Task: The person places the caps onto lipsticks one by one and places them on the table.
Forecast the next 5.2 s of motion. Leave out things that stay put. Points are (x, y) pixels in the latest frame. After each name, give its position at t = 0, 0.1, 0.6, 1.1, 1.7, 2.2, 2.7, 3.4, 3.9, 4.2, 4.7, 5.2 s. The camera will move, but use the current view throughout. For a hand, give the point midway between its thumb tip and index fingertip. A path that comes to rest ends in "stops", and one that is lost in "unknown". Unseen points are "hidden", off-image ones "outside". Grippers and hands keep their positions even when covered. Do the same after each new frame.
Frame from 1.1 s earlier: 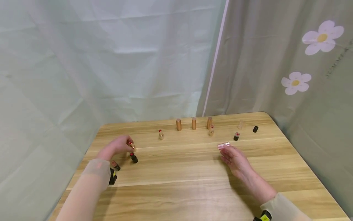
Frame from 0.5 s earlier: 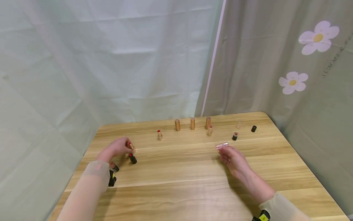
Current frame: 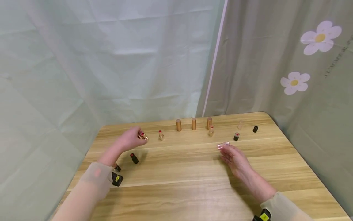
gold lipstick with red tip: (145, 136) (153, 139) (175, 158) (177, 162) (176, 162) (178, 156) (182, 155) (187, 155) (189, 154) stops
clear lipstick cap: (223, 145) (223, 146) (223, 147) (222, 147) (221, 147) (213, 146) (209, 148) (200, 153) (197, 153) (194, 154) stops
left hand: (139, 141) (148, 143) (170, 162) (172, 166) (171, 165) (170, 160) (174, 159) (179, 156) (182, 156) (182, 156) (181, 157) (182, 160)
right hand: (217, 146) (217, 145) (216, 147) (215, 148) (214, 147) (206, 146) (202, 149) (192, 154) (190, 154) (190, 155) (189, 155) (188, 152)

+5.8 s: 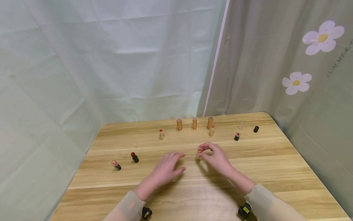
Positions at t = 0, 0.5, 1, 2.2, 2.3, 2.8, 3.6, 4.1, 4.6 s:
gold lipstick with red tip: (199, 154) (203, 154) (202, 150) (196, 133) stops
clear lipstick cap: (199, 150) (204, 150) (203, 146) (196, 128) stops
left hand: (180, 162) (177, 166) (178, 168) (178, 164) (180, 164) (198, 162) (213, 158) (218, 157) (214, 159)
right hand: (193, 152) (198, 152) (197, 151) (202, 142) (210, 139) (240, 123) (238, 123) stops

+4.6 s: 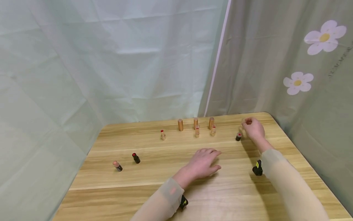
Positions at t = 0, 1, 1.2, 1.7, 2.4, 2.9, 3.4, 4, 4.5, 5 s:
gold lipstick with red tip: (163, 134) (163, 134) (163, 134) (163, 134) (163, 134) (163, 135) (162, 135) (166, 133) (173, 138) (170, 149)
clear lipstick cap: (242, 125) (228, 128) (222, 134) (215, 146) (214, 147) (214, 148) (213, 149) (213, 148) (216, 145) (217, 146)
left hand: (216, 160) (197, 159) (192, 162) (182, 167) (156, 137) (156, 136) (158, 137) (160, 136) (168, 142) (164, 153)
right hand: (239, 121) (223, 126) (217, 132) (210, 146) (211, 147) (209, 148) (208, 148) (209, 147) (211, 144) (212, 145)

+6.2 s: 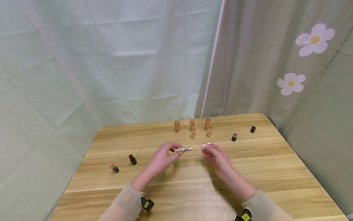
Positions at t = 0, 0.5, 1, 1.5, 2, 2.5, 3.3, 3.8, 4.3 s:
gold lipstick with red tip: (184, 149) (186, 149) (189, 150) (189, 151) (190, 152) (189, 153) (189, 155) (185, 153) (178, 147)
clear lipstick cap: (205, 145) (201, 147) (197, 148) (196, 149) (196, 150) (193, 151) (192, 152) (187, 149) (179, 142)
left hand: (176, 151) (179, 152) (182, 152) (183, 153) (183, 153) (183, 155) (184, 157) (180, 156) (173, 149)
right hand: (200, 147) (195, 148) (192, 149) (191, 150) (190, 151) (189, 152) (185, 151) (190, 150) (203, 153)

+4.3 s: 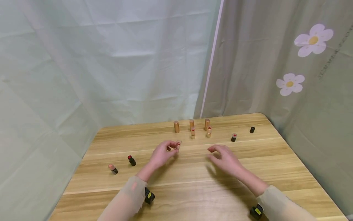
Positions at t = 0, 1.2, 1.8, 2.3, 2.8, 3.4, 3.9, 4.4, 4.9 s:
gold lipstick with red tip: (178, 147) (177, 135) stops
clear lipstick cap: (179, 143) (177, 130) stops
left hand: (172, 150) (171, 136) (165, 134) (174, 146) (190, 162) (204, 175) (202, 178) (196, 176) (182, 172)
right hand: (202, 154) (208, 157) (217, 151) (232, 137) (231, 134) (229, 136) (228, 137) (228, 133) (225, 137)

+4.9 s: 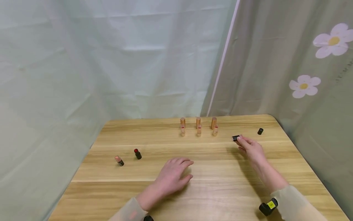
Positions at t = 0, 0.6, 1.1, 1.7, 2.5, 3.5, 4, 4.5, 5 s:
black lipstick with red tip: (137, 154) (137, 154) (137, 154) (137, 154) (153, 153) (184, 157) (182, 156) (185, 152) (187, 151)
black lipstick cap with pink end: (237, 138) (226, 147) (224, 148) (224, 148) (224, 148) (224, 148) (225, 147) (223, 146) (222, 145)
left hand: (187, 170) (170, 168) (141, 151) (131, 152) (148, 157) (179, 160) (177, 159) (176, 155) (180, 154)
right hand: (232, 137) (222, 147) (220, 148) (219, 148) (219, 148) (220, 148) (220, 147) (219, 146) (218, 145)

